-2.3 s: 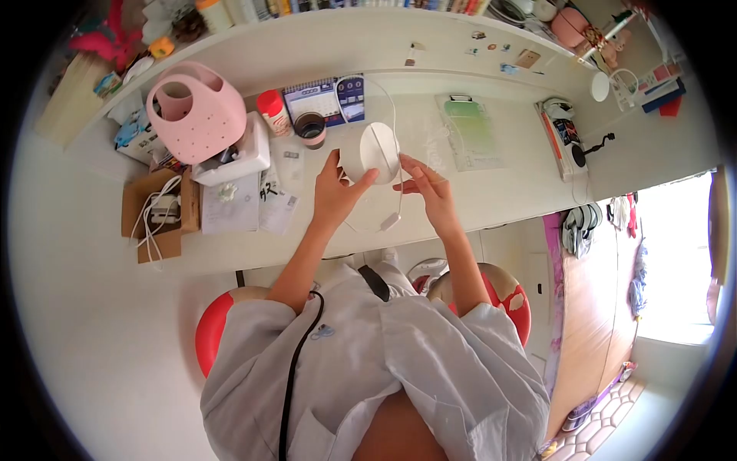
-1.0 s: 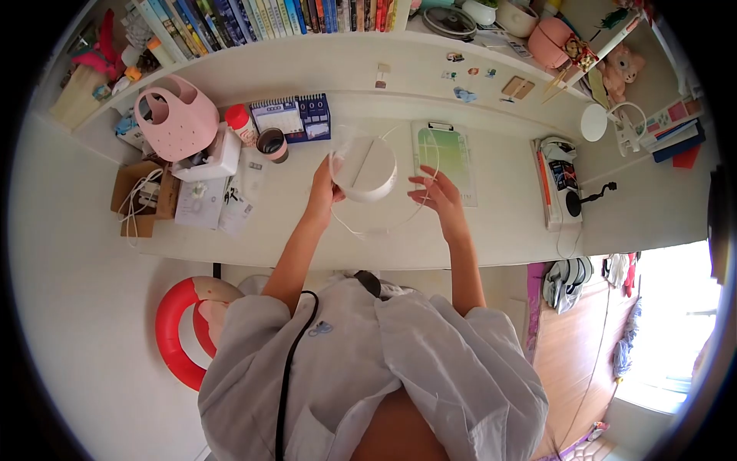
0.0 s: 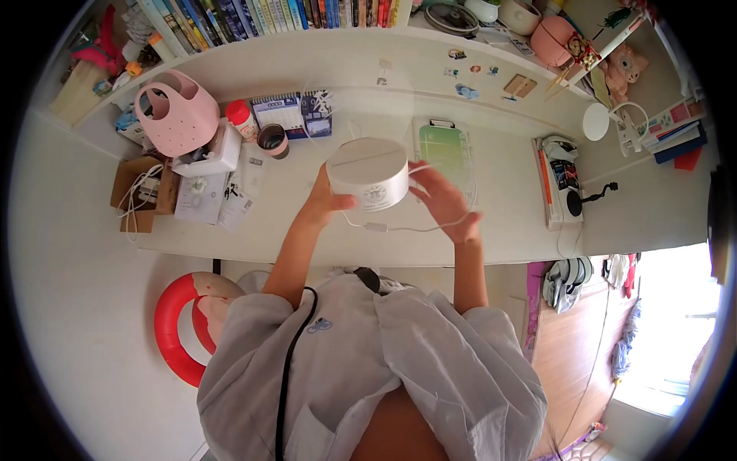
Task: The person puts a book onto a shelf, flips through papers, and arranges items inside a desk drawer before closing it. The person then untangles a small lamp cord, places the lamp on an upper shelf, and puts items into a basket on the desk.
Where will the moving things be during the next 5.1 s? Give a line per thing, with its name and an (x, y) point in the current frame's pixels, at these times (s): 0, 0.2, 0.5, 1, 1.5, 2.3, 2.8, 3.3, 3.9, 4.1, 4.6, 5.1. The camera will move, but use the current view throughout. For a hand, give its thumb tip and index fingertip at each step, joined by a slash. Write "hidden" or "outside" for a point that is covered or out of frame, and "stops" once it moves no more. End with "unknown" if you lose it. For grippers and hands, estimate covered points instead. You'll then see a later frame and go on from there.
small white lamp with cord: (368, 173) (371, 191) (382, 201) (344, 191) (335, 160) (371, 167) (352, 209) (383, 240) (328, 212) (367, 235) (328, 198) (364, 204)
left hand: (359, 203)/(363, 150) (341, 210)/(364, 162) (355, 224)/(385, 166) (299, 198)/(339, 178) (333, 168)/(332, 148) (315, 159)/(367, 155) (302, 195)/(384, 181) (375, 258)/(390, 225) (282, 207)/(356, 184) (344, 247)/(385, 220) (291, 187)/(335, 174) (362, 220)/(358, 195)
right hand: (477, 215)/(427, 161) (418, 182)/(433, 139) (391, 176)/(386, 155) (484, 132)/(472, 129) (454, 194)/(448, 196) (401, 169)/(389, 173) (438, 132)/(435, 146) (451, 53)/(438, 73) (453, 199)/(461, 210) (402, 168)/(415, 177) (418, 225)/(425, 239) (380, 186)/(379, 187)

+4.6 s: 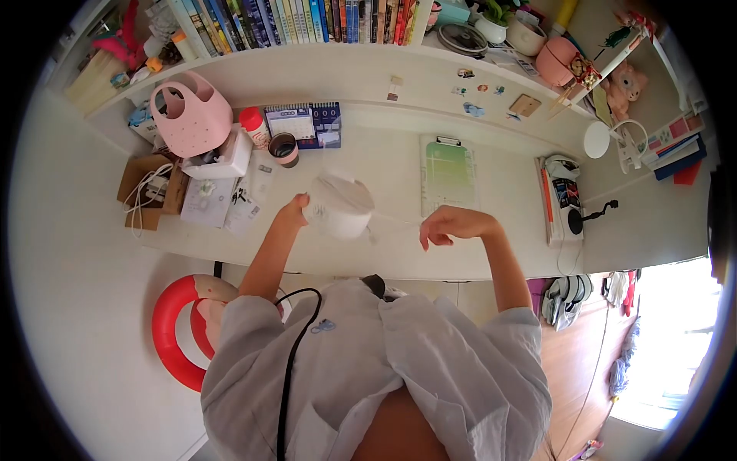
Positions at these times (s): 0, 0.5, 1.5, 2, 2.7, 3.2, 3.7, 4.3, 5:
small white lamp with cord: (340, 205) (372, 213) (356, 227) (376, 242) (369, 247) (367, 239) (347, 225) (339, 180) (298, 185)
left hand: (305, 192)/(346, 183) (370, 229)/(366, 205) (324, 246)/(381, 209) (361, 266)/(390, 216) (356, 266)/(378, 229) (362, 259)/(372, 233) (339, 246)/(354, 202) (338, 204)/(328, 155) (295, 202)/(285, 168)
right hand: (424, 235)/(431, 248) (390, 196)/(389, 197) (418, 212)/(419, 218) (396, 203)/(400, 194) (381, 225)/(373, 220) (372, 222)/(372, 220) (375, 189)/(372, 184) (441, 141)/(440, 143) (456, 171)/(454, 172)

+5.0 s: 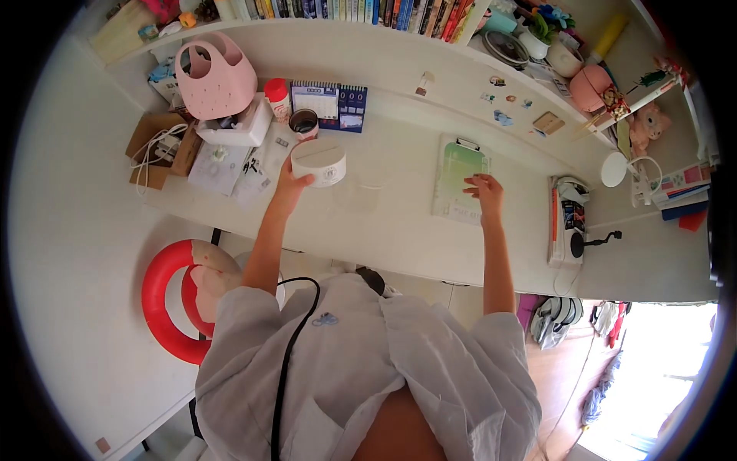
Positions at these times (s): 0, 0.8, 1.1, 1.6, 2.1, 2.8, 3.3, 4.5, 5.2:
small white lamp with cord: (319, 163) (315, 210) (322, 212) (316, 217) (317, 216) (327, 211) (327, 212) (327, 162) (219, 95)
left hand: (315, 179)/(308, 143) (326, 218)/(298, 198) (332, 225)/(307, 200) (320, 233)/(299, 214) (355, 216)/(345, 219) (330, 228)/(311, 197) (331, 227)/(311, 201) (331, 194)/(303, 139) (209, 134)/(193, 70)
right hand: (476, 175)/(474, 175) (359, 195)/(361, 171) (361, 201)/(366, 178) (356, 203)/(360, 176) (369, 203)/(375, 196) (339, 191)/(340, 190) (339, 198)/(342, 195) (335, 199)/(349, 144) (282, 145)/(282, 99)

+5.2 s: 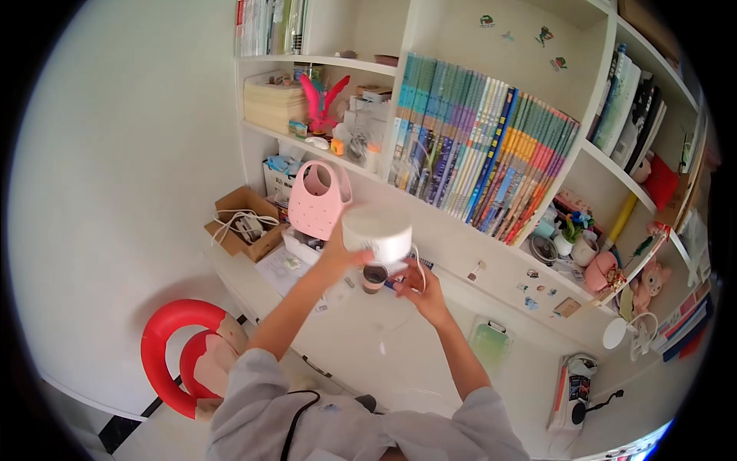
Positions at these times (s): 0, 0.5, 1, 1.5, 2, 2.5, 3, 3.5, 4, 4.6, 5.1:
small white lamp with cord: (378, 234) (253, 72) (277, 101) (296, 59) (337, 50) (356, 51) stops
left hand: (373, 256)/(364, 205) (234, 75)/(257, 63) (264, 101)/(285, 94) (292, 57)/(314, 52) (337, 53)/(343, 42) (346, 54)/(339, 49) (326, 21)/(331, 27) (303, 4)/(312, 7) (309, 1)/(318, 2) outside (339, 24)/(343, 23)
right hand: (399, 285)/(407, 256) (352, 276)/(351, 285) (330, 173)/(329, 182) (314, 49)/(313, 50) (348, 37)/(351, 38) (366, 41)/(373, 42) (355, 46)/(357, 42) (316, 132)/(310, 145) (294, 128)/(292, 137) (369, 17)/(378, 20) (389, 39)/(392, 38)

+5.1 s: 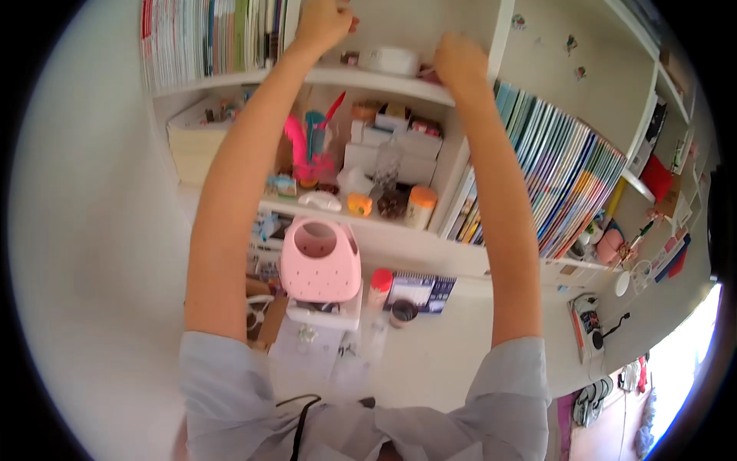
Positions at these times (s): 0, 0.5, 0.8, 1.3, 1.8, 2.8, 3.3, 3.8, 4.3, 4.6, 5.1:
pink plastic basket: (321, 262) (321, 262) (321, 262) (321, 262) (321, 262) (378, 327) (428, 364) stops
small white flower hair clip: (306, 334) (306, 334) (306, 334) (306, 334) (306, 334) (306, 334) (306, 334) (306, 334) (322, 340) (381, 363) (465, 339)
left hand: (347, 13)/(347, 10) (367, 165)/(369, 164) (340, 208)/(343, 200) (326, 381)/(329, 381) (324, 370)/(326, 368) (353, 347)/(350, 337) (410, 374)/(406, 364) (311, 353)/(305, 344) (316, 338)/(316, 334) (373, 357)/(379, 349) (408, 353)/(407, 343)
right hand: (445, 46)/(446, 44) (424, 91)/(427, 80) (425, 139)/(428, 125) (371, 390)/(367, 386) (367, 383)/(366, 372) (404, 354)/(409, 342) (446, 383)/(451, 370) (330, 364)/(332, 348) (318, 345)/(320, 343) (384, 366)/(384, 355) (460, 358)/(462, 350)

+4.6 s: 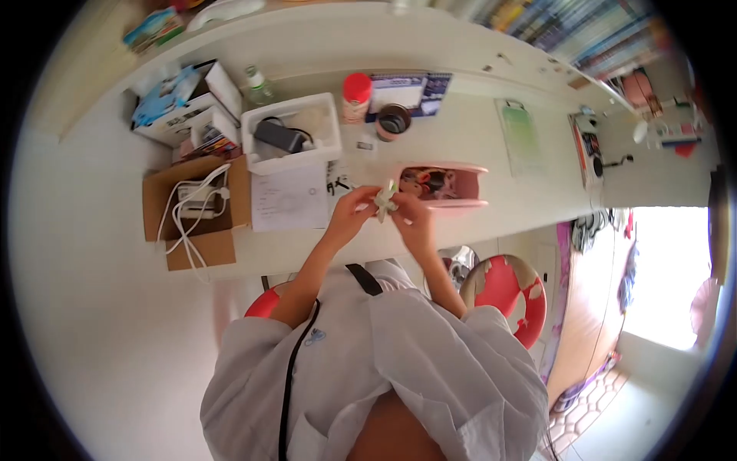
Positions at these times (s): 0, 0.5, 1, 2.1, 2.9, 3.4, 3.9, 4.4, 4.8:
pink plastic basket: (440, 186) (439, 189) (438, 178) (474, 158) stops
small white flower hair clip: (385, 201) (477, 152) (477, 152) (477, 152) (477, 152) (477, 152) hidden hidden hidden
bottle with red lid: (356, 97) (356, 97) (356, 97) (356, 97) (358, 94) (377, 118) (389, 173) (401, 191) (434, 208)
pink metal cup: (393, 122) (393, 122) (393, 122) (393, 122) (397, 127) (418, 167) (433, 202) (442, 218) (478, 229)
left hand: (376, 203)/(381, 189) (420, 187)/(415, 171) (405, 182)/(396, 154) (369, 153)/(351, 138) (376, 99)/(359, 73) (407, 128)/(377, 92) (416, 194)/(391, 161) (428, 216)/(413, 181) (462, 233)/(450, 201)
right hand: (394, 212)/(391, 198) (486, 188)/(487, 177) (483, 184)/(478, 174) (399, 165)/(413, 142) (392, 141)/(417, 114) (409, 181)/(445, 153) (422, 219)/(455, 186) (433, 237)/(469, 202) (470, 248)/(504, 217)

